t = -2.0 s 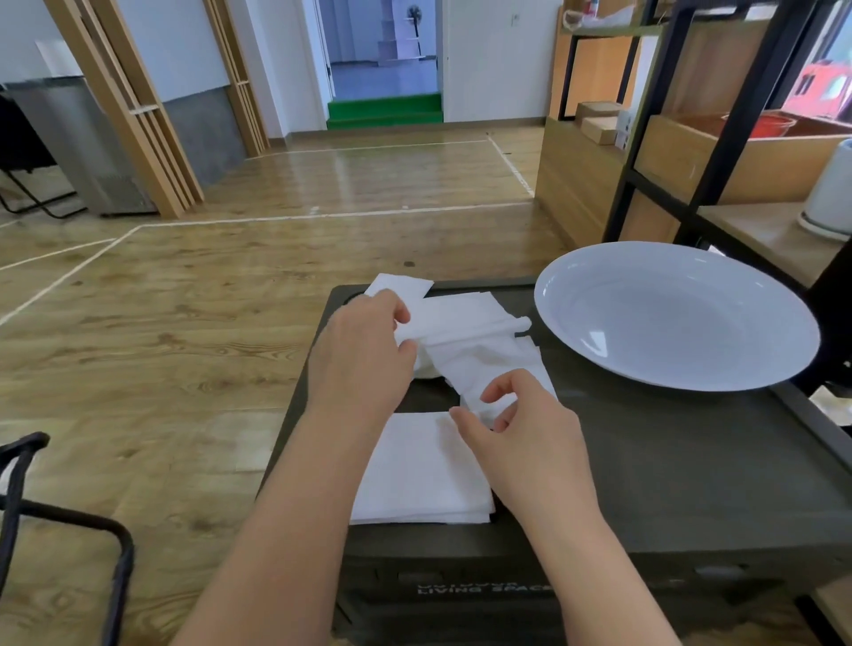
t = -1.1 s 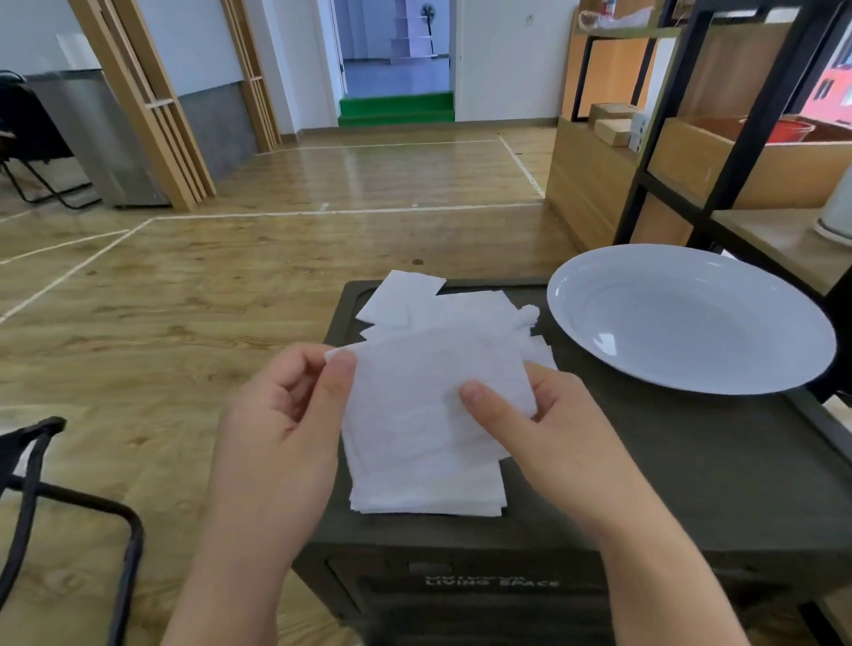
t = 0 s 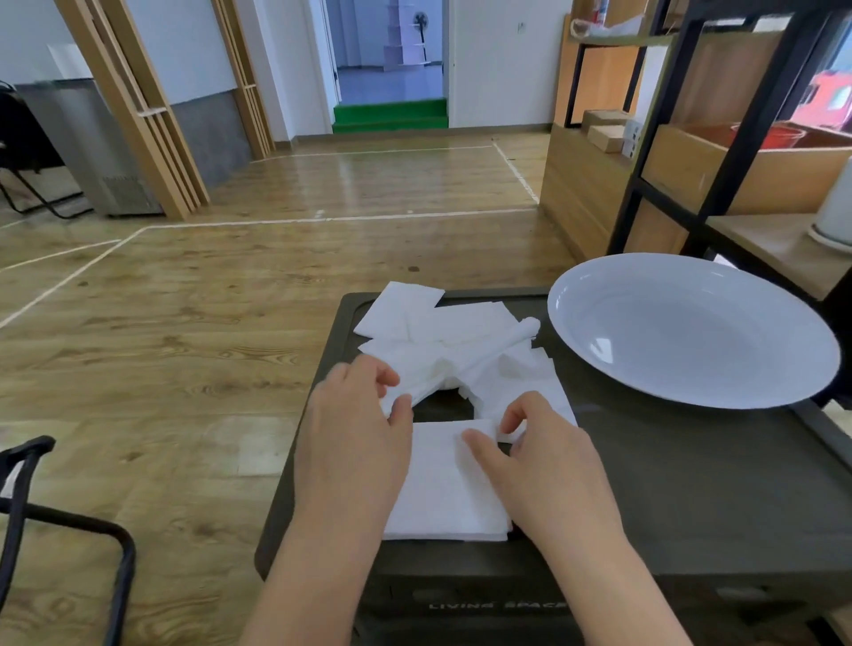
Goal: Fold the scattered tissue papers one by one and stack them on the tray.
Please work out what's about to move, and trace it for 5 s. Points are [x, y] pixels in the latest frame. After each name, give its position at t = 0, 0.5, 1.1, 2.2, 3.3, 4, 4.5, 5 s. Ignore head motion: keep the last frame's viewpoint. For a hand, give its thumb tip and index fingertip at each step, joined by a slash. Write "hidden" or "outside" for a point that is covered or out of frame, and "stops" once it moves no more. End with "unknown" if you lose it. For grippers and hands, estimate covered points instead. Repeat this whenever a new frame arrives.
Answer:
white tissue paper: [490, 349] [522, 335] [499, 359] [467, 457] [427, 468] [424, 481] [439, 489] [439, 489]
white tissue paper: hidden hidden hidden hidden [392, 382] [392, 382] [392, 382] [442, 361]
left hand: [402, 391]/[395, 376] [467, 294]/[485, 294] [434, 345]/[462, 350] [435, 427]/[420, 368] [387, 403]/[371, 449] [390, 423]/[360, 471] [453, 397]/[445, 408] [400, 367]/[410, 356]
right hand: [465, 421]/[502, 425] [504, 388]/[531, 408] [503, 370]/[568, 285] [493, 414]/[490, 402] [471, 398]/[494, 444] [464, 411]/[497, 436] [459, 427]/[501, 442] [465, 424]/[502, 439]

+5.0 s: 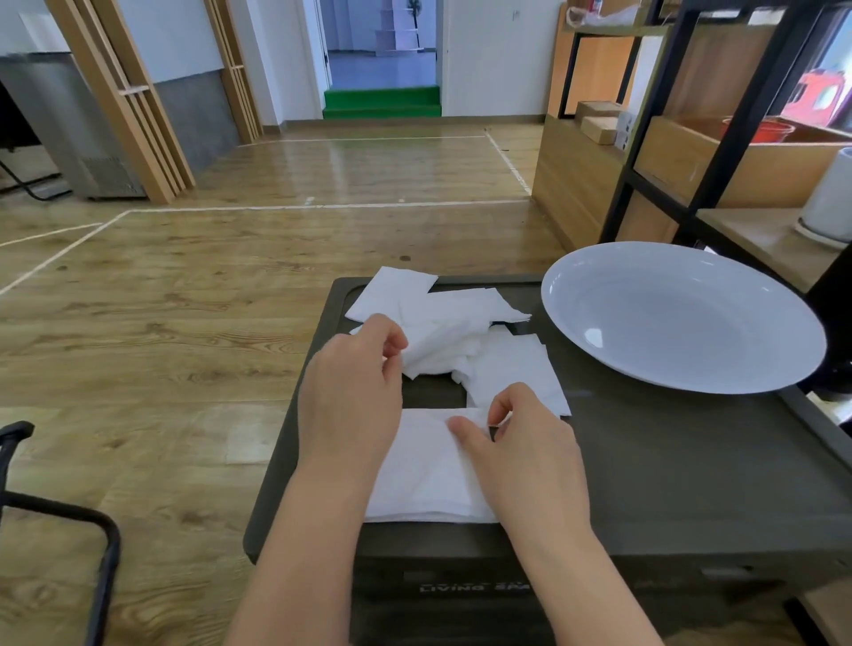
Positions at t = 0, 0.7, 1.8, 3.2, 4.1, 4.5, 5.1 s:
white tissue paper: [433, 340] [426, 375] [409, 467] [404, 486] hidden hidden hidden
white tissue paper: hidden hidden [386, 379] [417, 413] [412, 473] [408, 467] [412, 466]
left hand: [389, 351]/[399, 340] [406, 349]/[391, 280] [378, 446]/[352, 468] [367, 350]/[377, 355] [385, 384]/[380, 418] [381, 400]/[365, 393] [391, 405]/[369, 397]
right hand: [455, 409]/[492, 424] [481, 361]/[471, 351] [448, 440]/[459, 431] [429, 396]/[449, 332] [466, 387]/[475, 432] [463, 394]/[472, 422] [456, 406]/[488, 405]

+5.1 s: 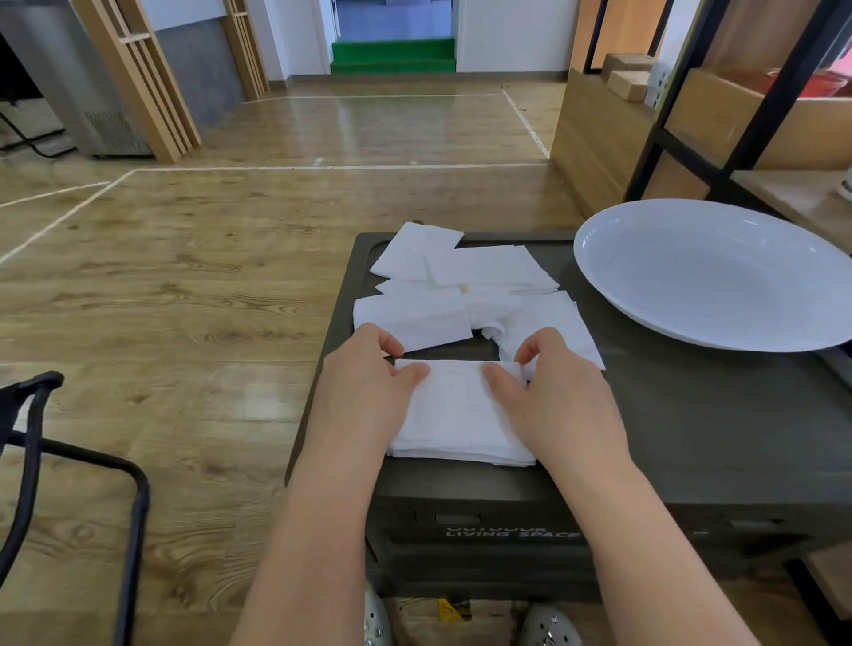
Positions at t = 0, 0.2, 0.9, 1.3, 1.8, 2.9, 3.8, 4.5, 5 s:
white tissue paper: [415, 320] [415, 320] [414, 297] [475, 327] [459, 374] [469, 403] stops
white tissue paper: hidden hidden [453, 312] [453, 312] [453, 312] [453, 312] [496, 337] [526, 325] [516, 349]
left hand: [422, 357]/[399, 348] [392, 339]/[376, 337] [361, 306]/[363, 313] [444, 308]/[437, 280] [410, 324]/[397, 368] [412, 304]/[408, 310] [428, 306]/[439, 308] [492, 345]/[488, 333] [470, 327]/[463, 326]
right hand: [488, 358]/[521, 358] [491, 352]/[520, 357] [516, 323]/[523, 335] [516, 310]/[502, 307] [505, 351]/[528, 390] [515, 347]/[538, 387] [522, 331]/[505, 328] [546, 306]/[543, 286] [537, 304]/[524, 308]

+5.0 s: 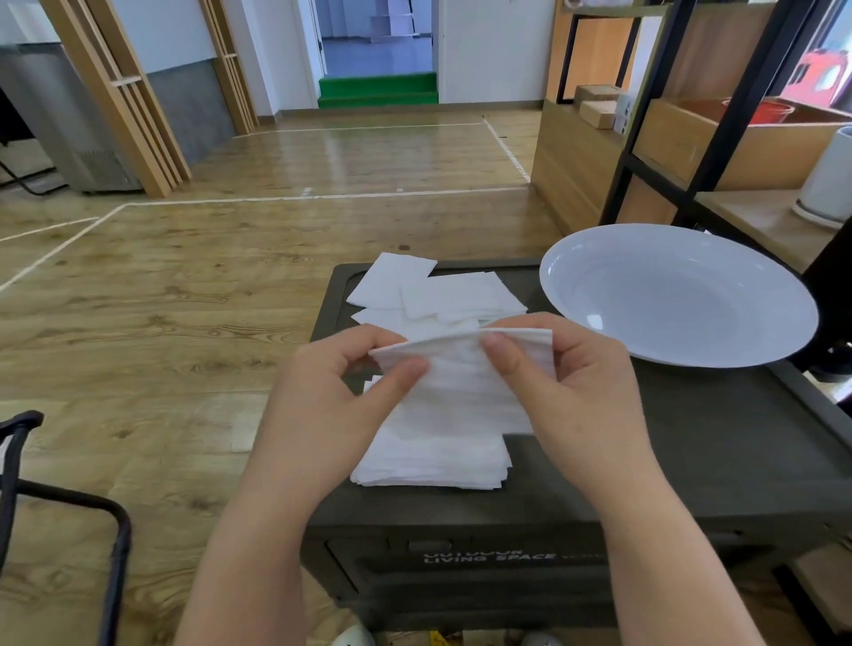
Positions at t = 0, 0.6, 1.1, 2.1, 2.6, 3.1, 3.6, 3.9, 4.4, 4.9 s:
white tissue paper: [466, 380] [423, 425] [434, 430] [434, 430] [434, 430] [434, 430] hidden hidden hidden hidden
white tissue paper: [512, 343] [512, 343] [512, 343] [528, 350] [530, 353] [455, 348] [429, 408] [423, 421] stops
white tissue paper: hidden hidden hidden hidden hidden [540, 342] [540, 342] [540, 342] [532, 352] [515, 348]
left hand: [427, 358]/[421, 358] [372, 375]/[361, 403] [376, 385]/[358, 411] [379, 384]/[361, 409] [376, 383]/[359, 408] [426, 347]/[427, 318] [381, 370]/[350, 418] [384, 395]/[358, 421] [386, 396]/[357, 412] [474, 359]/[432, 304]
right hand: [486, 336]/[474, 340] [459, 362]/[473, 382] [537, 380]/[528, 362] [512, 384]/[498, 361] [564, 317]/[549, 310] [527, 299]/[511, 302] [462, 381]/[480, 361] [453, 396]/[477, 372] [594, 387]/[560, 355] [560, 342]/[554, 339]

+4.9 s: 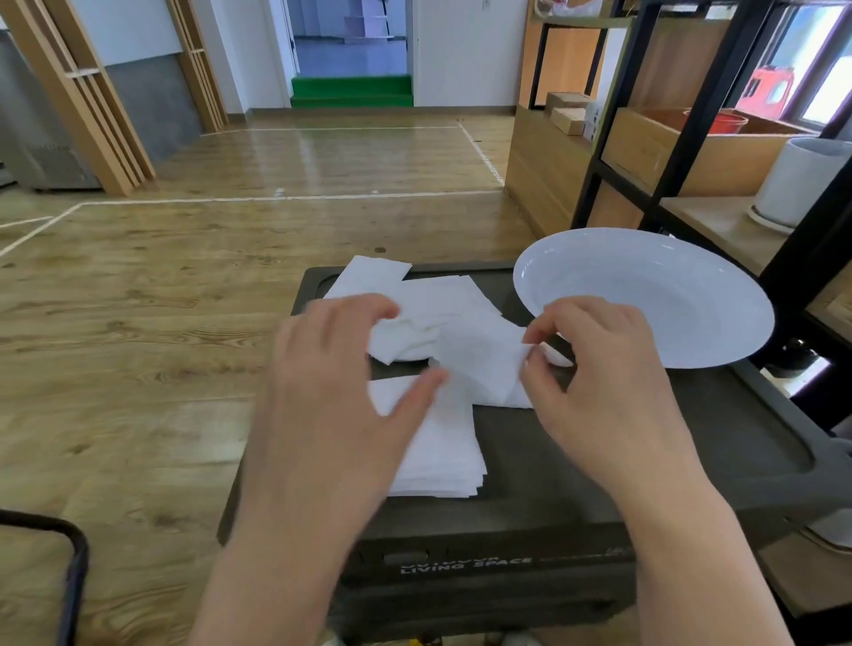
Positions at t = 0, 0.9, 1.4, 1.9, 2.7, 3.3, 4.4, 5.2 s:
white tissue paper: [486, 354] [410, 387] [399, 422] [401, 433] [401, 433] hidden hidden hidden
white tissue paper: hidden [490, 350] [490, 350] [488, 365] [417, 355] [388, 402] [388, 445] [388, 445]
white tissue paper: [439, 296] [439, 296] [439, 296] [439, 296] [439, 296] [439, 296] [443, 295] [362, 388]
left hand: [444, 366]/[400, 311] [374, 340]/[377, 373] [340, 379]/[328, 411] [342, 373]/[316, 405] [425, 342]/[438, 334] [338, 359]/[335, 382] [327, 346]/[303, 372] [347, 360]/[358, 377]
right hand: [530, 347]/[525, 344] [438, 375]/[433, 382] [441, 388]/[461, 409] [493, 395]/[494, 380] [436, 372]/[446, 310] [432, 393]/[460, 332] [396, 308]/[398, 310] [438, 342]/[436, 335]

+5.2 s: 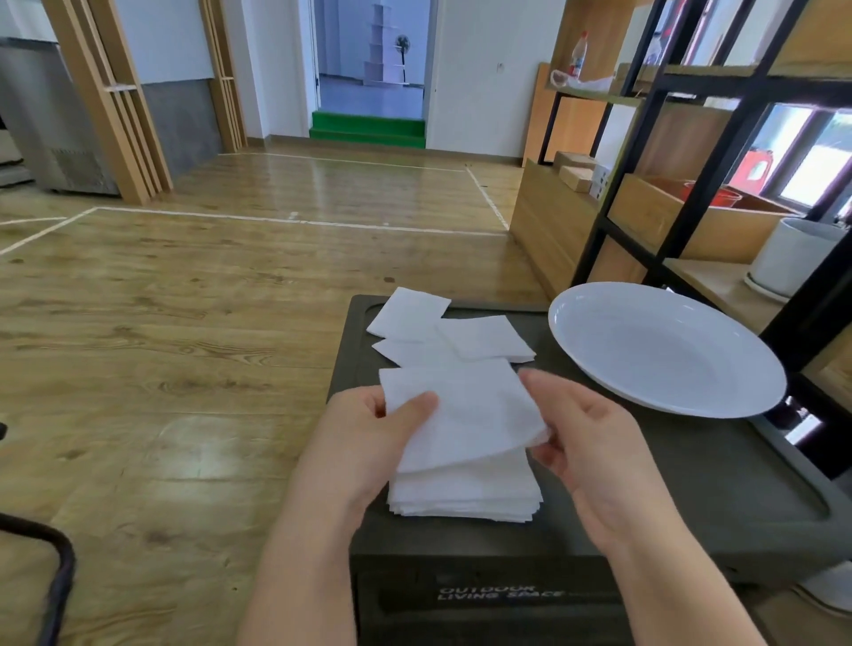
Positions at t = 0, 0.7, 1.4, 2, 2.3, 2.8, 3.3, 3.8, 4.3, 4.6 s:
white tissue paper: [462, 413] [463, 459] [468, 462] [468, 462] [468, 462] [468, 462] hidden hidden hidden hidden
white tissue paper: [407, 313] [407, 313] [405, 315] [423, 271] [465, 332] [468, 412] [465, 450] stops
white tissue paper: [413, 350] [413, 350] [413, 350] [413, 350] [413, 350] [413, 350] [413, 350] [413, 350] [408, 381] [402, 386]
left hand: [430, 387]/[438, 403] [418, 430]/[389, 438] [384, 373]/[373, 406] [375, 344]/[374, 367] [405, 318]/[455, 342] [435, 383]/[431, 420] [416, 418]/[388, 464] [353, 420]/[362, 354] [362, 388]/[355, 407] [374, 391]/[367, 355]
right hand: [520, 377]/[513, 371] [510, 460]/[522, 452] [437, 310]/[454, 313] [457, 257]/[443, 262] [503, 315]/[478, 319] [503, 404]/[495, 405] [511, 427]/[527, 455] [511, 415]/[534, 423] [516, 410]/[531, 415] [517, 406]/[534, 415]

